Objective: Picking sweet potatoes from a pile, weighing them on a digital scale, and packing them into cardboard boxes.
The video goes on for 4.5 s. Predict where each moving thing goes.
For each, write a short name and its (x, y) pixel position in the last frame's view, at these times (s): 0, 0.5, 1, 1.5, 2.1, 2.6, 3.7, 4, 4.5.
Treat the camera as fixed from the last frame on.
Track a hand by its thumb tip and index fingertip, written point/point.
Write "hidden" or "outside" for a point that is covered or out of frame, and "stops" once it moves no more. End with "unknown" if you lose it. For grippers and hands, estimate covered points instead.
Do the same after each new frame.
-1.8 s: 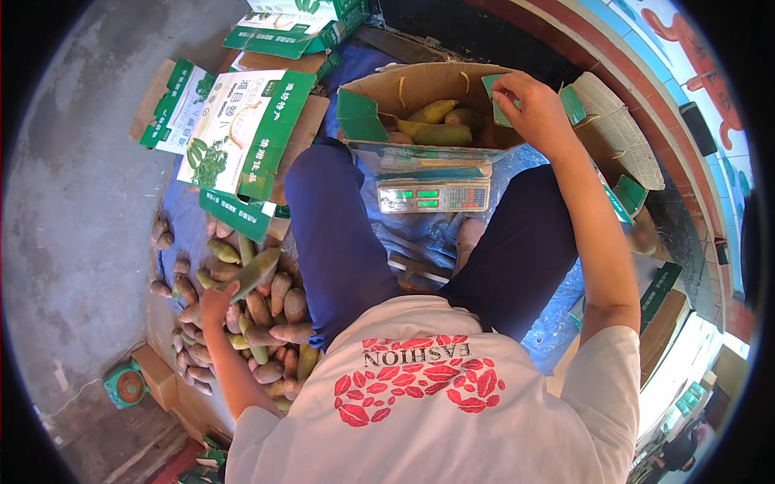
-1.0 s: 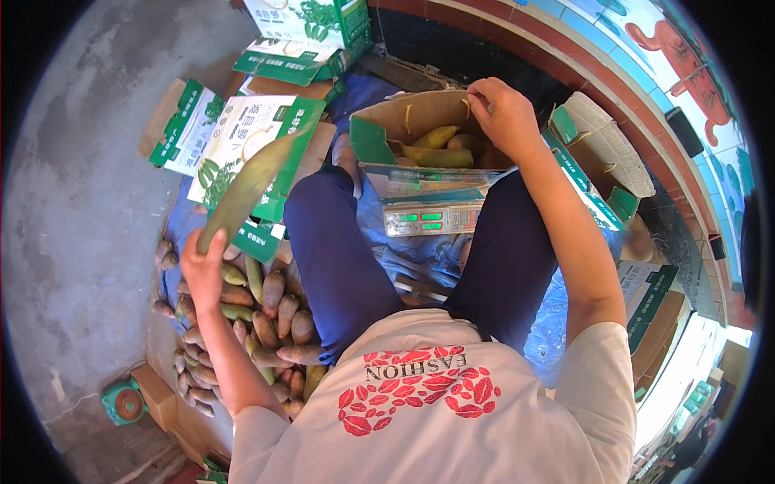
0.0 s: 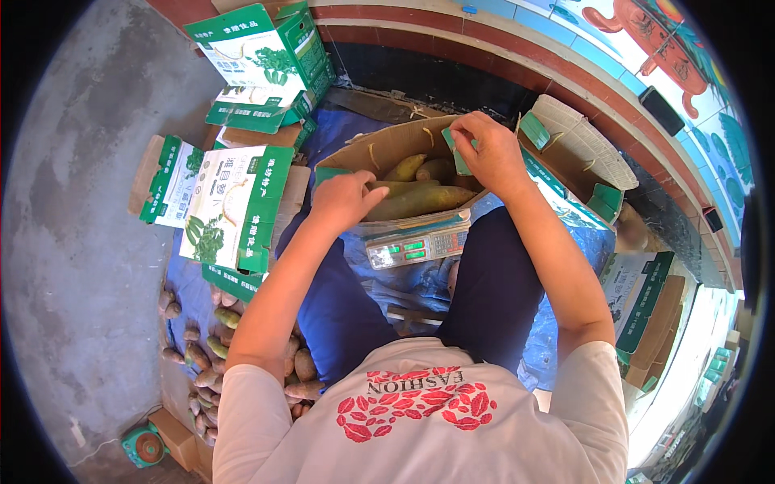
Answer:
green and white cardboard box: (400, 177) (400, 177) (406, 182) (513, 245) (542, 350) (562, 345) (561, 377) (563, 419) (553, 389)
left hand: (386, 194)/(371, 187) (373, 219)/(367, 211) (374, 216)/(365, 213) (475, 255)/(472, 251) (517, 261)/(528, 252) (317, 179)/(307, 152) (317, 180)/(307, 154) unknown
right hand: (458, 134)/(456, 128) (425, 128)/(421, 109) (424, 145)/(430, 142) (555, 224)/(559, 226) (581, 314)/(581, 316) (503, 256)/(505, 253) (516, 353)/(529, 334) (539, 393)/(549, 386) (568, 260)/(582, 248)

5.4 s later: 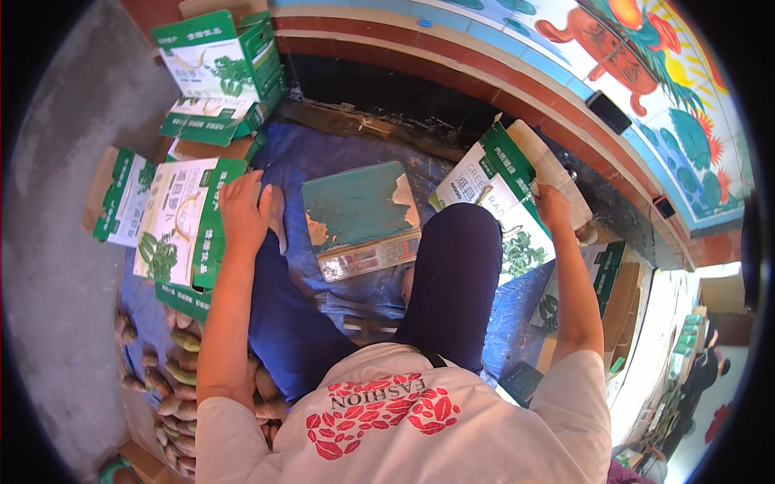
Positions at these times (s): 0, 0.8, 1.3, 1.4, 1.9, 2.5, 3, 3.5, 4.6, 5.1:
green and white cardboard box: (509, 200) (349, 175) (350, 182) (350, 182) (350, 175) (356, 173) (354, 172) (351, 170) (347, 174) (339, 179)
left hand: (267, 188)/(259, 174) (253, 189)/(243, 172) (257, 183)/(246, 168) (258, 184)/(246, 167) (272, 184)/(258, 165) (273, 184)/(260, 166) (267, 185)/(252, 169) (266, 184)/(251, 168) (202, 245)/(189, 232) (287, 392)/(272, 385)
right hand: (533, 195)/(539, 194) (395, 199)/(390, 198) (412, 205)/(407, 206) (415, 206)/(409, 207) (404, 217)/(394, 198) (389, 235)/(388, 215) (375, 238)/(374, 215) (374, 236)/(372, 216) (374, 228)/(376, 214) (369, 215)/(377, 199)

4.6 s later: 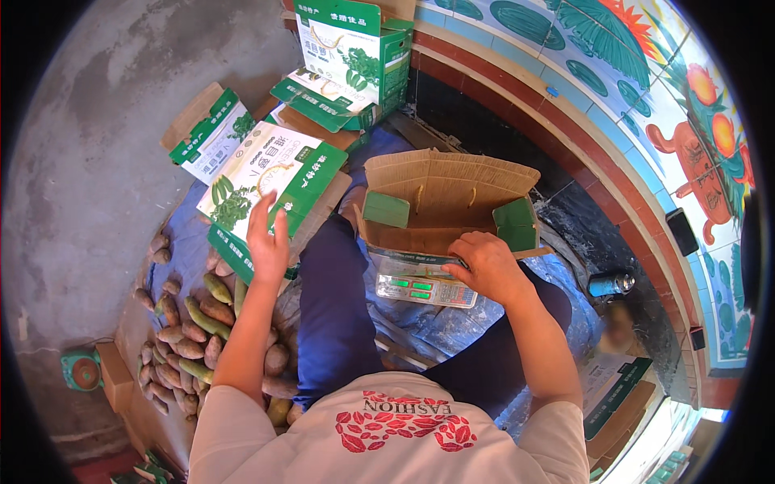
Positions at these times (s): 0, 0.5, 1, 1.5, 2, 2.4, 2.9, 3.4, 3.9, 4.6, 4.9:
sweet potato: (281, 387) (281, 387) (281, 387) (281, 387) (285, 387) (288, 357) (258, 246) (416, 211) (441, 230) hidden hidden
left hand: (283, 216)/(275, 198) (290, 376)/(278, 363) (273, 391)/(262, 378) (270, 387)/(264, 378) (281, 384)/(273, 381) (293, 362)/(284, 357) (251, 275)/(237, 273) (388, 224)/(365, 202) (436, 236)/(419, 220) (434, 228)/(431, 226) (349, 206)/(352, 196)
right hand: (450, 268)/(457, 256) (451, 255)/(463, 244) (456, 242)/(464, 235) (458, 238)/(465, 233) (453, 236)/(461, 233) (442, 260)/(453, 240) (442, 265)/(444, 253) (444, 258)/(442, 254) (443, 256)/(443, 254) (446, 253)/(442, 252) (445, 254)/(446, 249)

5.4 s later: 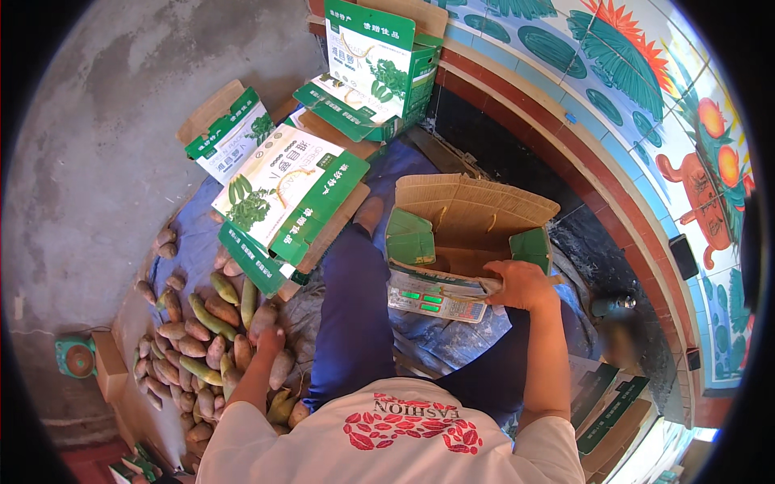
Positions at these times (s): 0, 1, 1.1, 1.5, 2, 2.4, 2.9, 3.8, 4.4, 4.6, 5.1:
sweet potato: (299, 414) hidden hidden hidden (308, 393) (301, 324) (301, 213) (453, 232) hidden hidden hidden
left hand: (282, 330)/(279, 330) (314, 394)/(306, 381) (316, 394)/(309, 381) (317, 392)/(312, 377) (309, 388)/(305, 371) (300, 328)/(286, 313) (290, 225)/(276, 204) (388, 219)/(386, 196) (278, 370)/(272, 364) (290, 393)/(282, 386) (290, 389)/(278, 375)
right hand: (490, 299)/(490, 270) (512, 259)/(507, 257) (512, 259)/(507, 258) (513, 262)/(508, 260) (508, 265)/(502, 262) (502, 270)/(495, 267) (493, 270)/(489, 269) (496, 261)/(492, 261) (475, 279)/(475, 257) (473, 275)/(476, 255) (473, 266)/(479, 253)

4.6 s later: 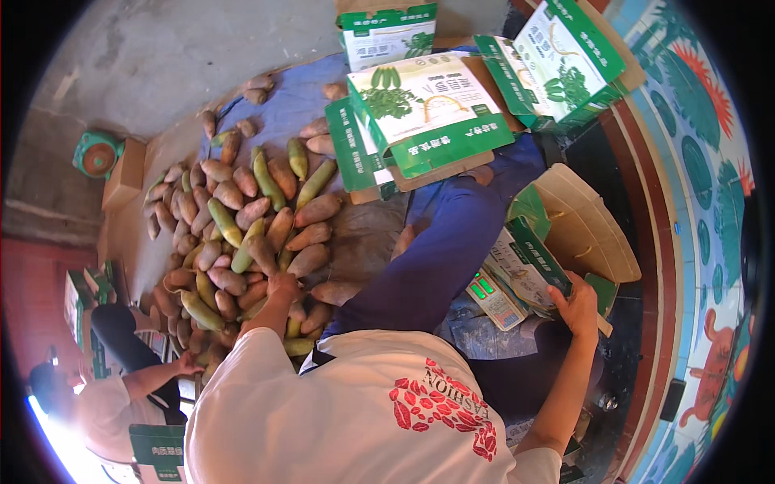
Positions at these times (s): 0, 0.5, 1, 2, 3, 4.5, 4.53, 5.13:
sweet potato: (311, 235) (311, 235) (311, 235) (312, 236) (355, 213) hidden hidden hidden
left hand: (299, 292)/(293, 281) (300, 288)/(296, 269) (303, 286)/(295, 262) (309, 258)/(291, 245) (349, 232)/(335, 238) (427, 173)/(432, 168) (403, 174)/(408, 168) (337, 304)/(343, 287)
right hand: (551, 287)/(560, 273) (556, 280)/(563, 273) (559, 280)/(568, 273) (565, 276)/(575, 270) (554, 280)/(560, 270) (547, 282)/(550, 274) (547, 282)/(551, 274) (559, 283)/(560, 275)

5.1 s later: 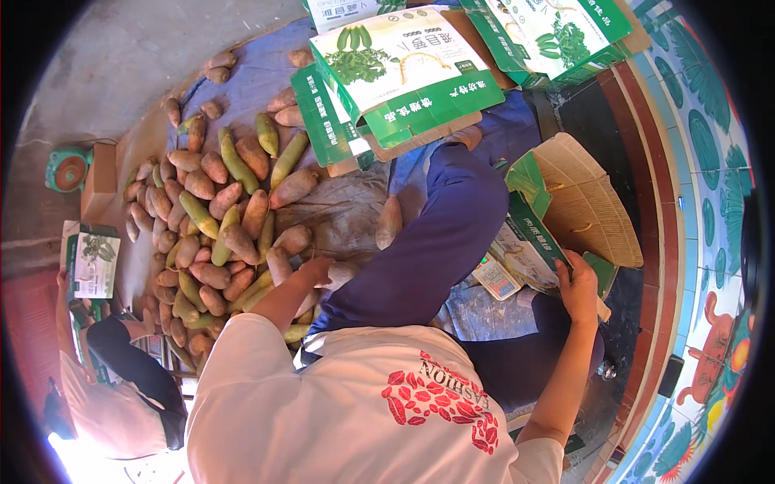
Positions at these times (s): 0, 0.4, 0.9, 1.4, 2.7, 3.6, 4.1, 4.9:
sweet potato: (339, 275) (342, 276) (330, 272) (326, 251) stops
sweet potato: (389, 223) (389, 223) (389, 223) (389, 223) (387, 238) (573, 177) (560, 236) hidden
left hand: (327, 281)/(332, 262) (335, 289)/(349, 265) (335, 296)/(350, 273) (351, 289)/(360, 283) (375, 244)/(368, 247) (502, 173)/(490, 133) (541, 223)/(542, 205) (324, 219)/(320, 206)
right hand: (561, 263)/(562, 254) (562, 265)/(563, 256) (563, 264)/(565, 254) (564, 270)/(566, 261) (561, 272)/(562, 261) (541, 264)/(543, 257) (542, 262)/(543, 256) (550, 264)/(552, 257)

